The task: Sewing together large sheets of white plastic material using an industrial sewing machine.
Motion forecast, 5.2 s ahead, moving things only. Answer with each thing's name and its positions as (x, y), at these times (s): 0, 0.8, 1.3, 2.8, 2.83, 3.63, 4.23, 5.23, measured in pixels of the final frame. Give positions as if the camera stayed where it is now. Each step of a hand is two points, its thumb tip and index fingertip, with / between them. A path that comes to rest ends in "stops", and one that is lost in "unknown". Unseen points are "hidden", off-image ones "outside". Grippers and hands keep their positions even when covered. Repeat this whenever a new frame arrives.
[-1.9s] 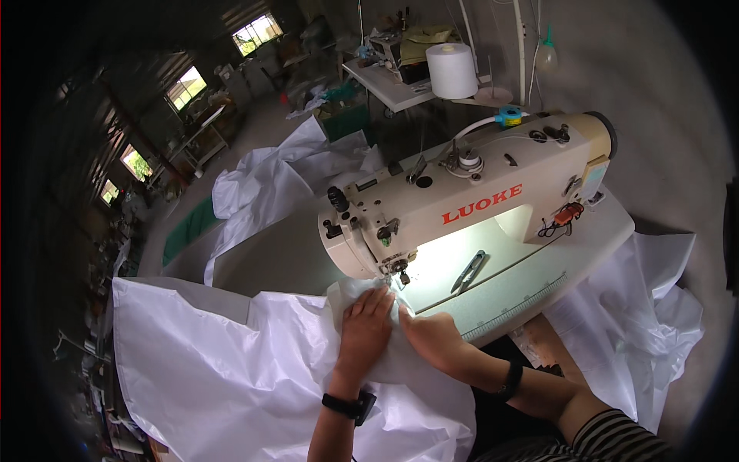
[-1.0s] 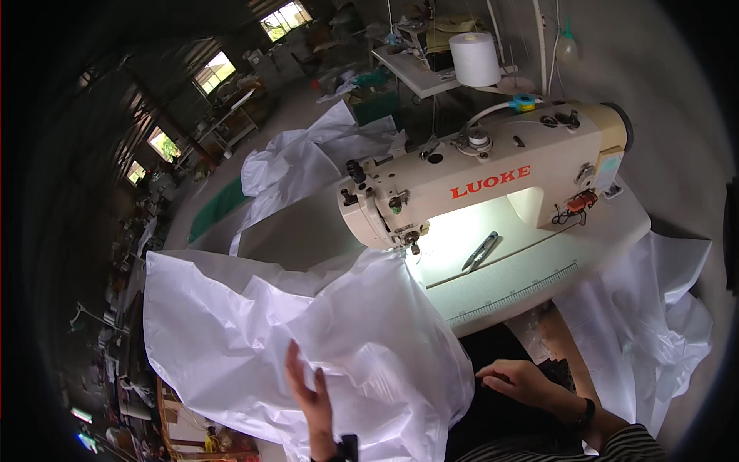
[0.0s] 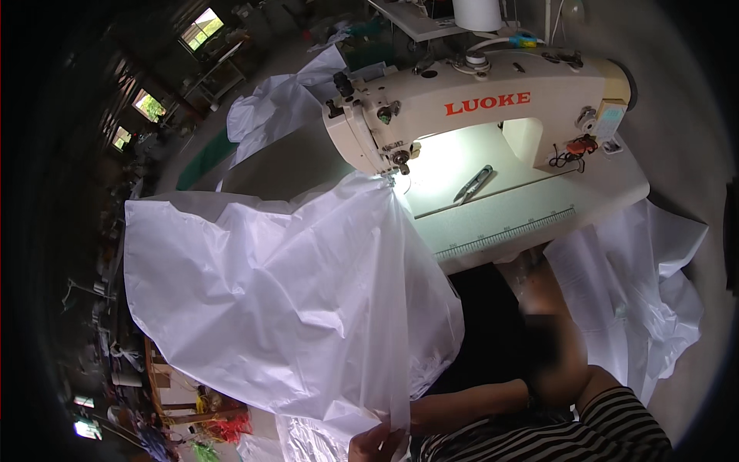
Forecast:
large white plastic sheet with clear liner: (298, 298) (293, 302) (293, 317) (294, 350) (292, 350) (279, 323) (269, 274) (279, 262)
left hand: (400, 429)/(400, 424) (369, 438)/(362, 436) (392, 444)/(393, 437) (406, 444)/(403, 444) (410, 445)/(408, 443) (450, 449)/(449, 443) (424, 376)/(415, 380) (365, 347)/(332, 320)
right hand: (411, 438)/(377, 421) (462, 309)/(462, 302) (415, 452)/(406, 447) outside/(457, 461) outside (427, 324)/(419, 304) (416, 289)/(410, 257) (430, 332)/(429, 320)

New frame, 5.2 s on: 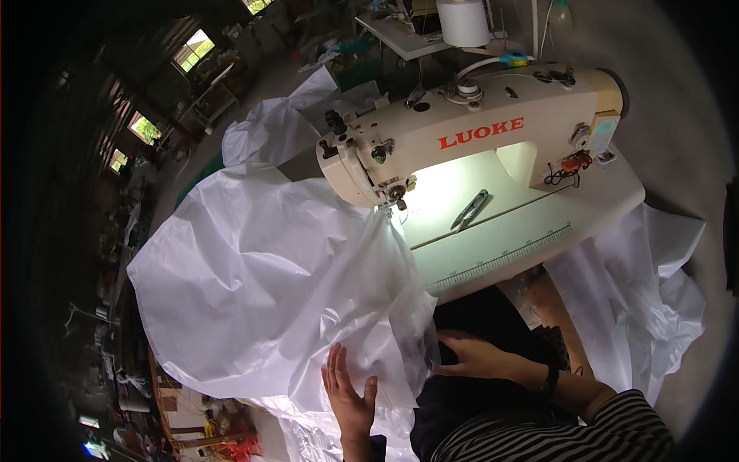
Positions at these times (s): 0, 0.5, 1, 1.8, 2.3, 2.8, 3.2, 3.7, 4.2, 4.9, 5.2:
large white plastic sheet with clear liner: (286, 295) (291, 302) (292, 322) (286, 338) (292, 314) (294, 305) (303, 328) (304, 343) (298, 324) (281, 306) (283, 301)
left hand: (375, 373)/(341, 350) (414, 390)/(392, 365) (380, 444)/(375, 436) (333, 456)/(337, 447) (332, 457)/(326, 452) (316, 457)/(321, 454) outside (437, 459)/(436, 453) (445, 446)/(444, 448) (452, 426)/(450, 427) (453, 426)/(453, 426)
right hand: (438, 356)/(436, 344) (472, 448)/(468, 442) outside outside outside (432, 322)/(427, 302) (473, 434)/(465, 425) outside (426, 390)/(415, 389) (422, 297)/(414, 266) (413, 260)/(407, 237)

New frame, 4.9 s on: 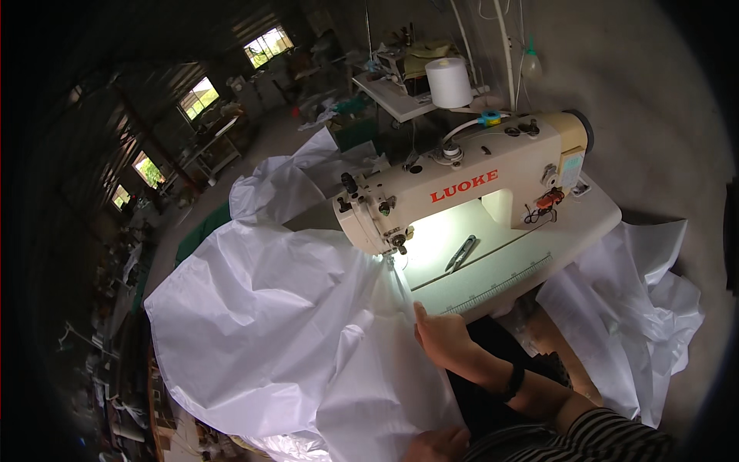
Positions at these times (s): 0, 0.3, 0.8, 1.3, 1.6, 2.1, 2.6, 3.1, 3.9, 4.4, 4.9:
left hand: (461, 442)/(460, 442) (462, 441)/(462, 440) (442, 409)/(441, 403) (449, 381)/(449, 373) (488, 418)/(494, 405) (407, 397)/(396, 389) (414, 397)/(399, 375) (411, 357)/(406, 325) (409, 355)/(409, 346) (437, 359)/(436, 357) (439, 372)/(443, 365)
right hand: (425, 330)/(417, 303) (415, 300)/(409, 279) (409, 304)/(401, 279) (422, 315)/(410, 289) (449, 354)/(439, 327) (437, 359)/(427, 338) (410, 305)/(406, 289) (433, 352)/(429, 328) (429, 335)/(436, 325) (421, 314)/(434, 308) (417, 306)/(425, 299)

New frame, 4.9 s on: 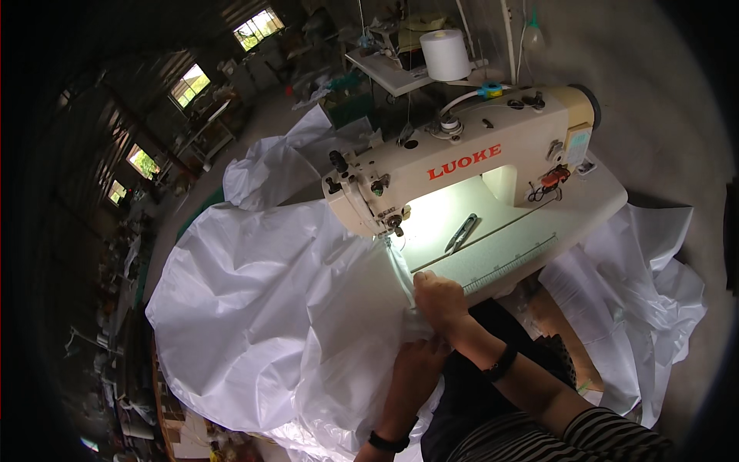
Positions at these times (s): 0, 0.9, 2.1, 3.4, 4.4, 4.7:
large white plastic sheet with clear liner: (283, 321) (290, 316) (289, 314) (288, 328) (261, 288) (267, 311)
left hand: (438, 361)/(442, 353) (319, 326)/(314, 309) (390, 282)/(397, 260) (346, 409)/(348, 400) (218, 252)/(213, 243) (298, 374)/(268, 355)
right hand: (415, 291)/(422, 284) (403, 279)/(396, 262) (411, 238)/(411, 241) (449, 359)/(435, 343) (382, 376)/(377, 359) (361, 369)/(355, 357)

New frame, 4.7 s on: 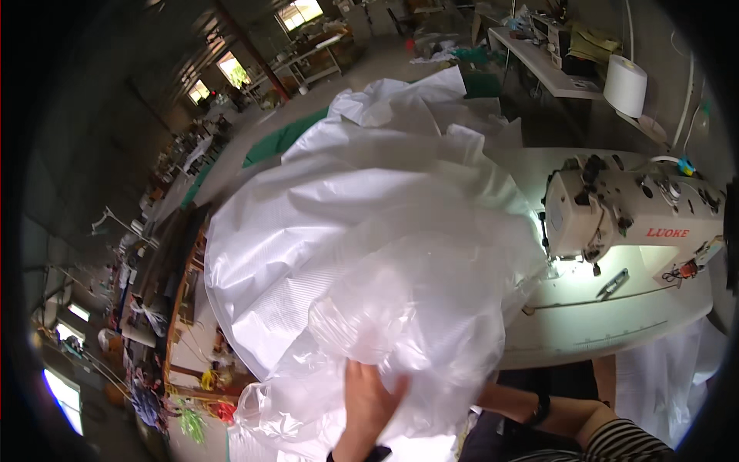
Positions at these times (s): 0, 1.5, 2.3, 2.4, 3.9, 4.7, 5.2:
large white plastic sheet with clear liner: (369, 283) (414, 311) (412, 369) (418, 365) (406, 374) (422, 310) (427, 309)
left hand: (391, 374)/(364, 344) (293, 396)/(292, 392) (244, 436)/(244, 434) (241, 440)/(241, 438) outside (390, 339)/(369, 321) (369, 352)/(368, 327)
right hand: (444, 377)/(443, 362) (597, 403)/(604, 383) (646, 359)/(645, 349) (671, 344)/(665, 339) outside (543, 433)/(535, 425) (533, 438)/(530, 424)

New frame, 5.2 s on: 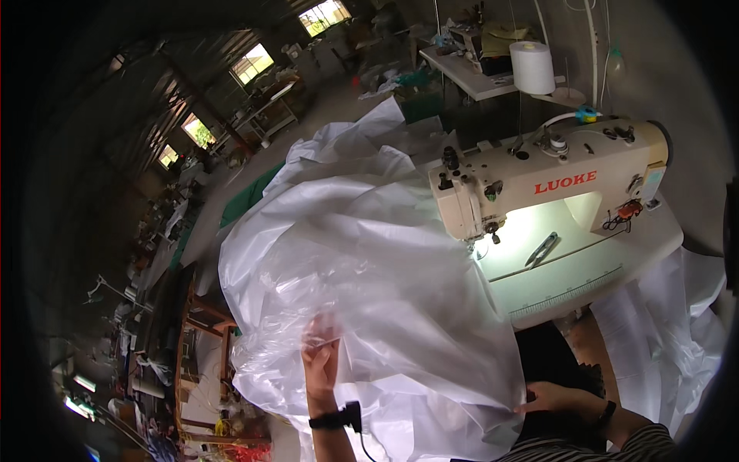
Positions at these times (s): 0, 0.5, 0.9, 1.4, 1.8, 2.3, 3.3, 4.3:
large white plastic sheet with clear liner: (369, 306) (373, 324) (374, 330) (379, 328) (389, 329) (381, 323) (370, 317) (377, 297)
left hand: (326, 347)/(321, 327) (445, 461)/(455, 457) (399, 427)/(399, 426) (371, 430)/(351, 409) (492, 419)/(477, 398) (514, 423)/(513, 418) (423, 365)/(405, 339) (385, 355)/(373, 336)
right hand: (514, 411)/(511, 399) (518, 373)/(519, 365) (484, 407)/(472, 402) (509, 424)/(502, 425) (521, 376)/(523, 362) (504, 382)/(510, 349) (494, 397)/(491, 360) (498, 399)/(497, 381)

